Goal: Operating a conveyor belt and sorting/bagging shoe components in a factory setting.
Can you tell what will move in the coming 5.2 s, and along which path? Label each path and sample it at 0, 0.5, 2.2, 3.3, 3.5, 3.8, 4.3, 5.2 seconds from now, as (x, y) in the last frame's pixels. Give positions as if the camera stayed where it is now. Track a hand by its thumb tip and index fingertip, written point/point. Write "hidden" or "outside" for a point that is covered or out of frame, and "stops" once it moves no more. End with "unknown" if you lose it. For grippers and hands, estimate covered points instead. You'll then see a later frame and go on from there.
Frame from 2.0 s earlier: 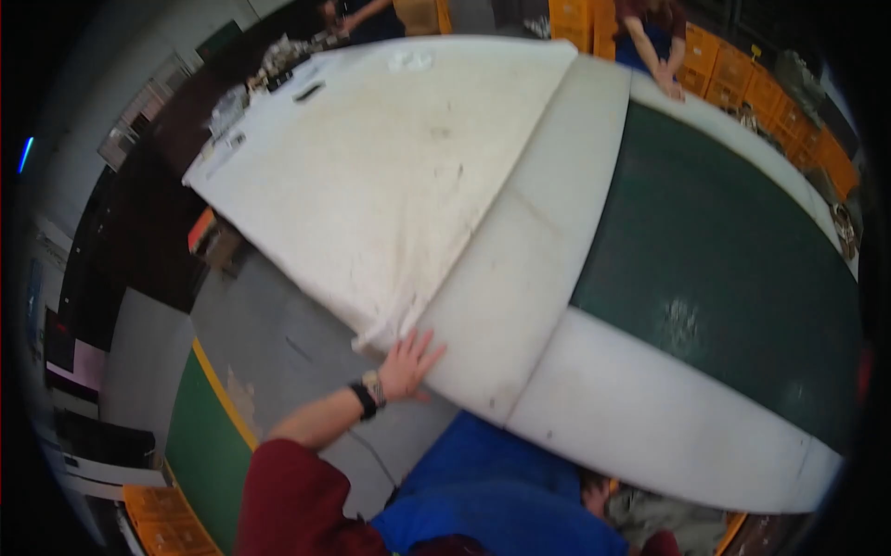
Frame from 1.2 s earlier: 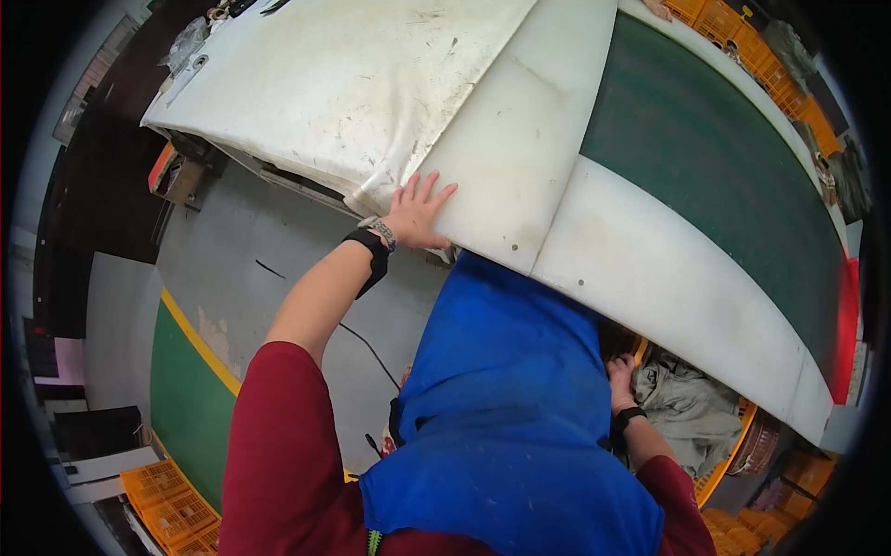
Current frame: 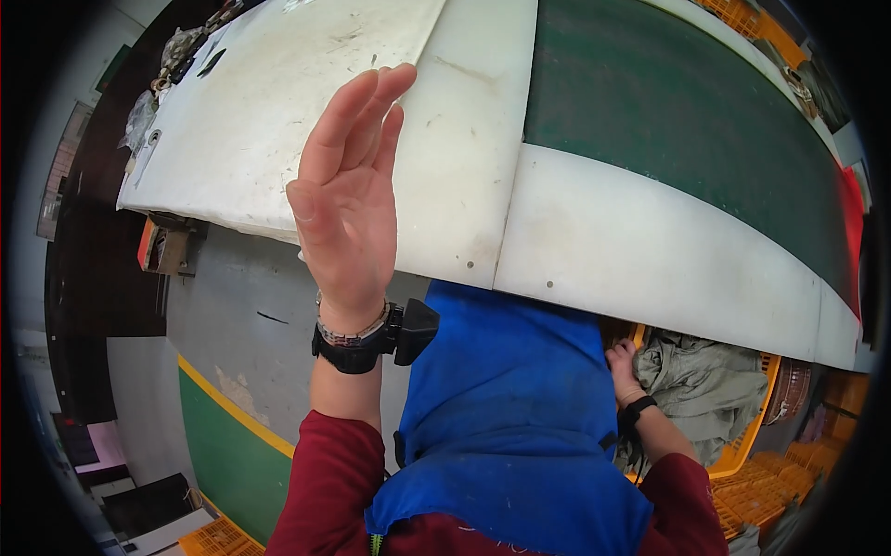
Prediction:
left hand: (266, 199)/(363, 69) (431, 264)/(424, 212) (432, 275)/(415, 234) (437, 293)/(444, 256) (438, 292)/(443, 256) (427, 274)/(420, 237) (314, 202)/(291, 203) unknown

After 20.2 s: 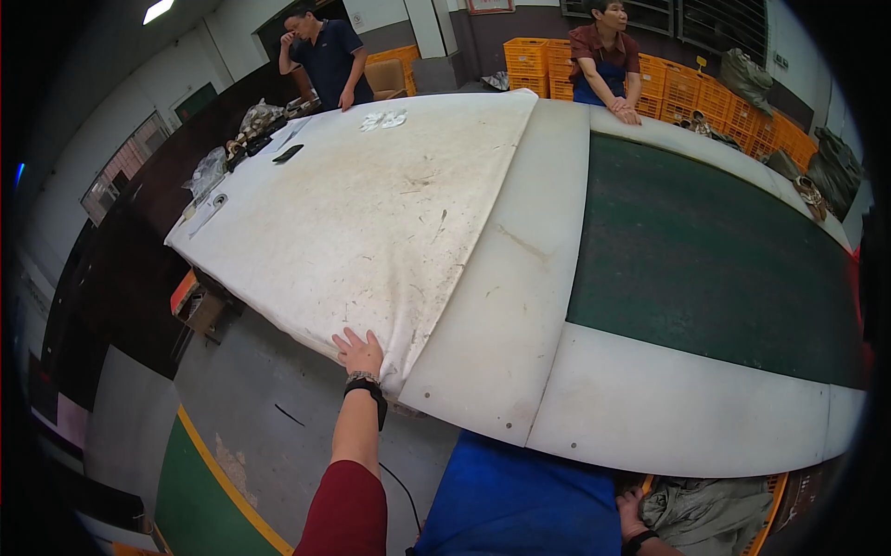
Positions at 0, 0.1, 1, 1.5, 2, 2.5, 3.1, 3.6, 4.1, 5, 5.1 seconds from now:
left hand: (370, 334)/(345, 331) (371, 334)/(345, 330) (369, 335)/(344, 331) outside outside outside outside (530, 390)/(519, 354) (516, 398)/(506, 370) unknown

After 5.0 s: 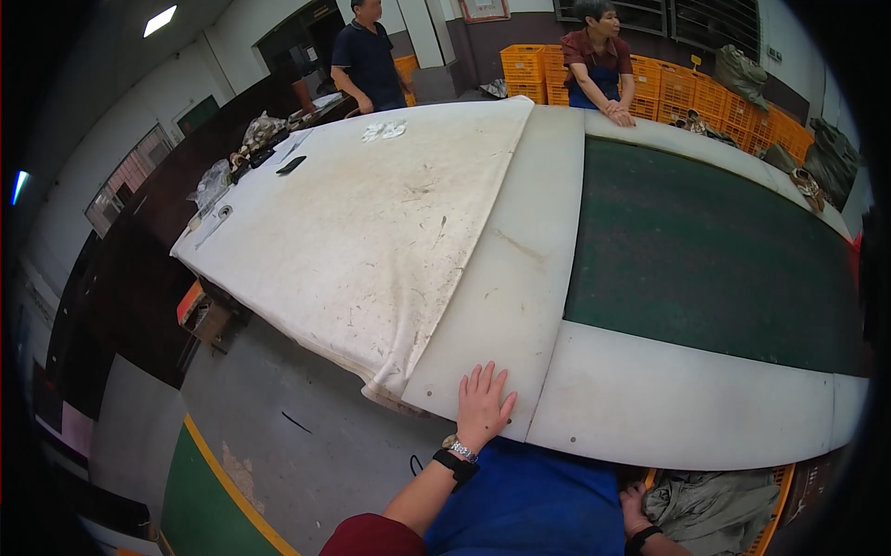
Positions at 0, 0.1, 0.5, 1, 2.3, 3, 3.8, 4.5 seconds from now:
right hand: (615, 503)/(619, 500) (613, 504)/(619, 500) (616, 503)/(618, 500) (613, 504)/(620, 500) (597, 493)/(601, 489) stops

